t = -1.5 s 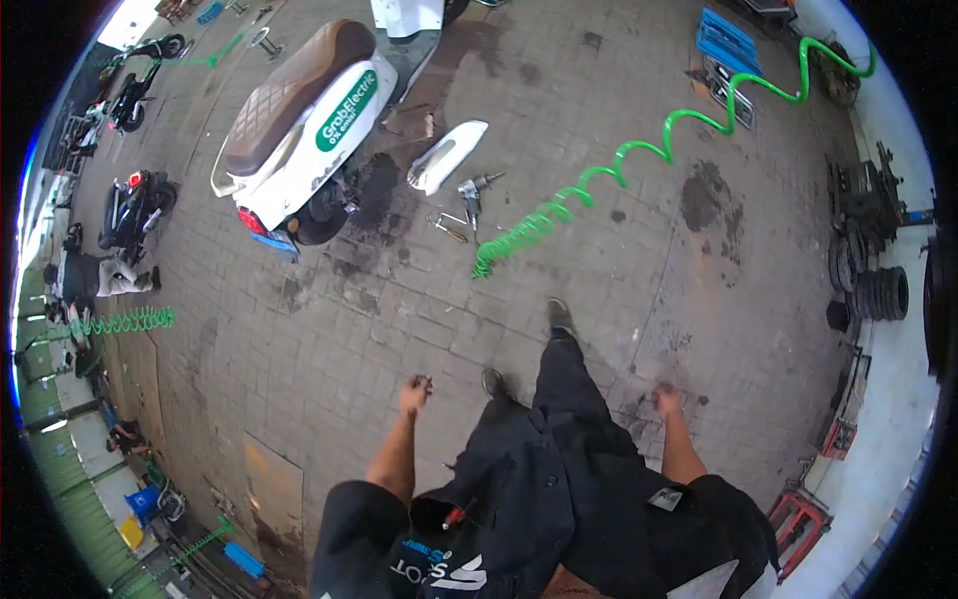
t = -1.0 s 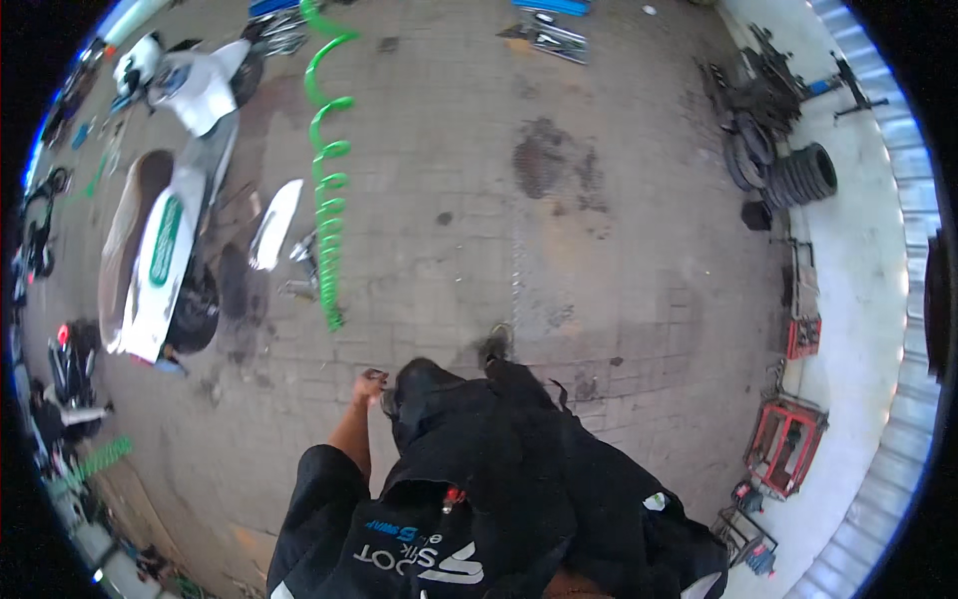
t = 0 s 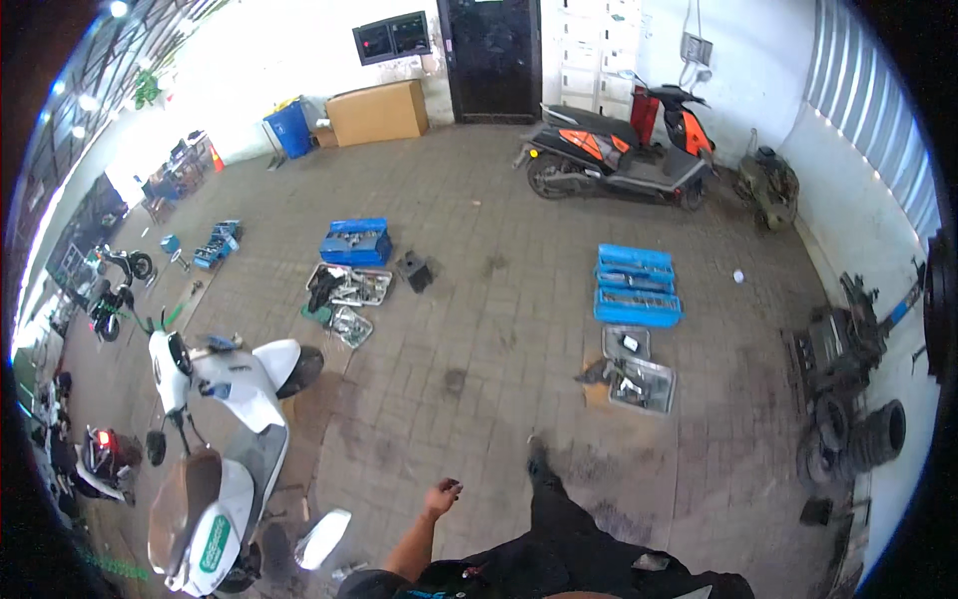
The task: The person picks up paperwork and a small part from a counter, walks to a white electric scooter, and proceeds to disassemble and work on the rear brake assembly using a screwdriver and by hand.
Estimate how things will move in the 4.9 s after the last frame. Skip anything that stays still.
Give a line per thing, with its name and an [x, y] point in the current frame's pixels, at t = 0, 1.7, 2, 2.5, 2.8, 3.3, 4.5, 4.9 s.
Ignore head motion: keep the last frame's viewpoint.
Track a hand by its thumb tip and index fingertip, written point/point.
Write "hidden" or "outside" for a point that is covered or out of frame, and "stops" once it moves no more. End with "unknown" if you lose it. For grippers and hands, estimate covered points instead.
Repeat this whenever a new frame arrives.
left hand: [458, 486]/[458, 485] [403, 214]/[403, 222] [383, 142]/[383, 146] [390, 154]/[389, 159] [382, 134]/[381, 138] [384, 108]/[384, 112] [440, 106]/[441, 110] [438, 109]/[438, 113]
right hand: [620, 533]/[624, 537] [402, 80]/[395, 81] [401, 71]/[395, 70] [405, 66]/[403, 66] [417, 55]/[415, 57] [427, 50]/[425, 53] [457, 83]/[464, 83] [437, 81]/[439, 79]

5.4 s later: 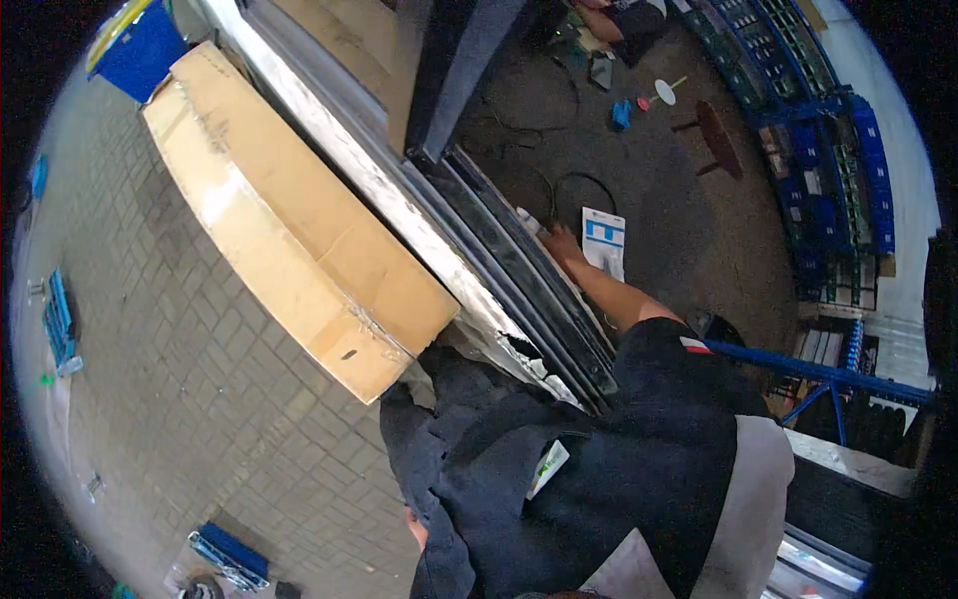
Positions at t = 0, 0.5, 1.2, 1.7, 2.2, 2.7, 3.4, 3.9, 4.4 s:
white and blue paper form: [528, 222] [576, 201] [251, 533] outside outside outside outside outside hidden
small dark brake pads: hidden hidden hidden [291, 595] outside outside outside outside hidden
small clear plastic bag: hidden hidden hidden [291, 595] outside outside outside outside hidden
left hand: [412, 505]/[410, 498] [418, 490]/[415, 483] [340, 573]/[339, 561] outside outside outside outside outside unknown
right hand: [546, 260]/[534, 234] [589, 188]/[588, 175] [249, 540]/[240, 534] outside/[288, 596] outside outside outside outside unknown

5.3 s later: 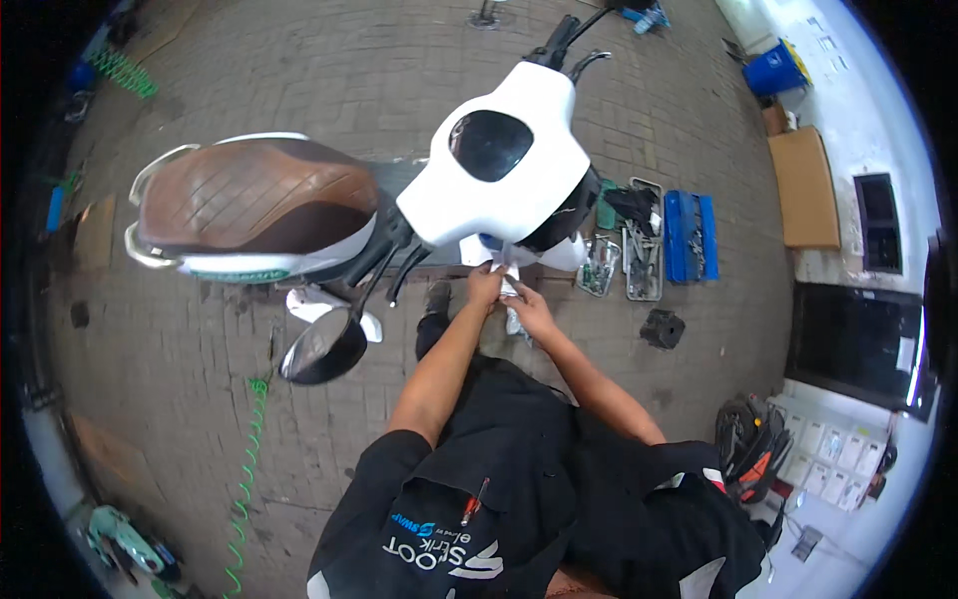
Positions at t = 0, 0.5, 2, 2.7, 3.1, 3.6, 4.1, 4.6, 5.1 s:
small dark brake pads: [513, 314] hidden hidden [430, 326] [338, 392] [357, 389] [494, 341] [600, 310] [608, 209]
small clear plastic bag: [513, 320] hidden hidden [429, 325] [334, 391] [353, 386] [489, 332] [595, 303] [605, 204]
left hand: [508, 265]/[501, 263] [506, 246]/[512, 245] [502, 238]/[493, 238] [421, 332]/[426, 322] [329, 399]/[328, 381] [338, 383]/[346, 374] [478, 333]/[479, 319] [605, 303]/[598, 303] [596, 190]/[596, 194]
right hand: [507, 296]/[506, 284] [565, 353]/[571, 351] [593, 343]/[594, 350] [432, 335]/[422, 315] [347, 389]/[338, 381] [364, 381]/[362, 374] [504, 351]/[504, 342] [608, 316]/[605, 312] [616, 220]/[618, 212]

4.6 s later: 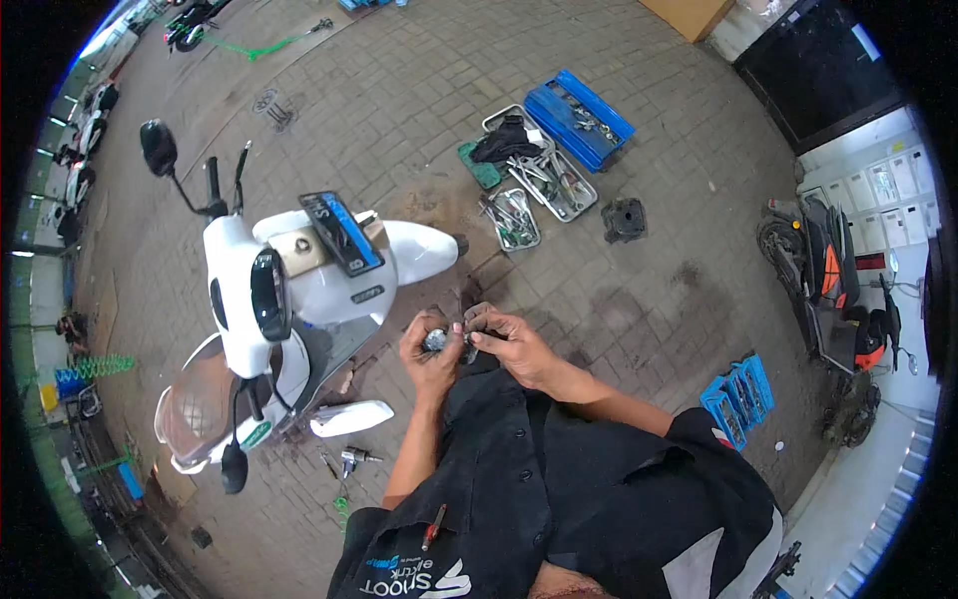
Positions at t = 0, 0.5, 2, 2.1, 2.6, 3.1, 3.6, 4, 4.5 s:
small dark brake pads: [454, 341] [365, 203] outside outside outside outside outside outside outside
small clear plastic bag: [437, 340] [357, 200] outside outside outside outside outside outside outside
left hand: [452, 324]/[443, 334] [341, 195]/[347, 199] outside outside outside outside outside outside outside
right hand: [471, 339]/[464, 337] [376, 206]/[370, 194] outside outside outside outside outside outside outside

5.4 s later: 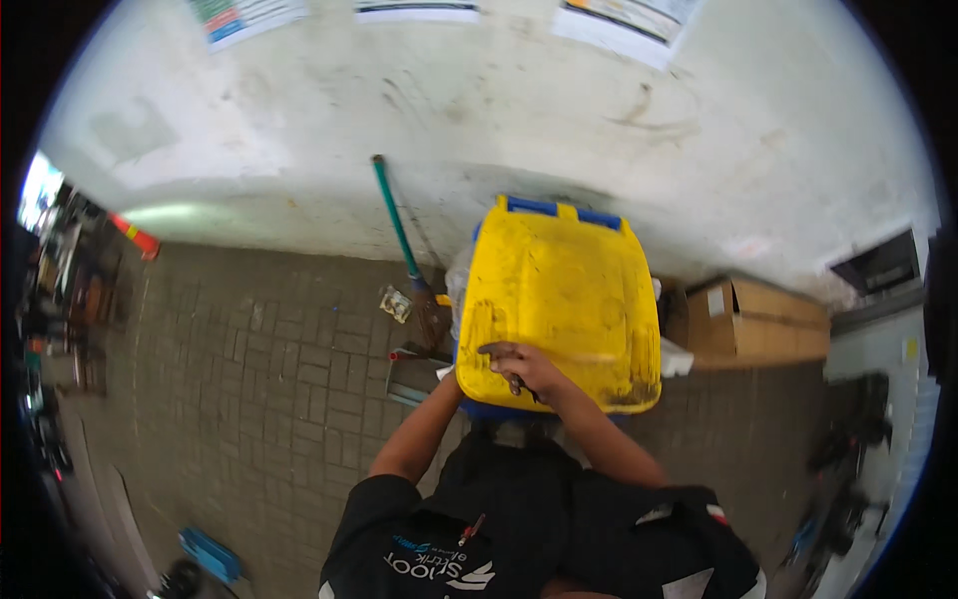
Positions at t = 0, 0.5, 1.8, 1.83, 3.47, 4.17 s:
small dark brake pads: [518, 383] [509, 372] [720, 596] [726, 592] hidden hidden
yellow bin lid: [561, 307] [545, 296] hidden hidden [538, 295] [538, 295]
left hand: [496, 358]/[505, 344] [397, 422]/[397, 412] [726, 592]/[712, 592] [733, 592]/[719, 591] [827, 556]/[827, 554] [838, 547]/[838, 544]
right hand: [496, 369]/[482, 357] [495, 367]/[479, 352] outside [728, 597]/[729, 596] [797, 571]/[792, 573] [801, 574]/[796, 573]

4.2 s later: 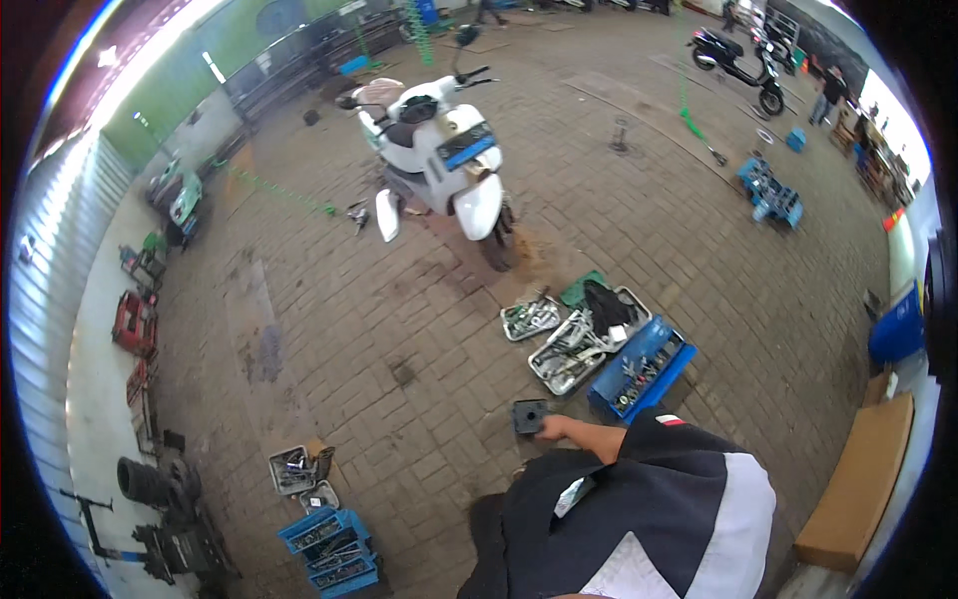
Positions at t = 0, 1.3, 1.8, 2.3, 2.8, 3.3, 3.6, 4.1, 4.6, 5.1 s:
small dark brake pads: hidden hidden hidden hidden hidden hidden hidden [314, 111] [349, 141] [386, 140]
left hand: [457, 555]/[455, 557] [290, 299]/[293, 306] [274, 255]/[274, 259] [295, 155]/[290, 158] [314, 120]/[316, 121] [312, 105]/[310, 110] [305, 96]/[303, 98] [319, 107]/[315, 112] [367, 122]/[368, 125] [411, 129]/[416, 138]
right hand: [536, 439]/[542, 433] [369, 238]/[376, 238] [303, 193]/[308, 193] [317, 141]/[323, 143] [324, 134]/[330, 137] [313, 101]/[317, 103] [305, 103]/[306, 108] [311, 110]/[317, 113] [349, 138]/[352, 141] [384, 141]/[389, 143]

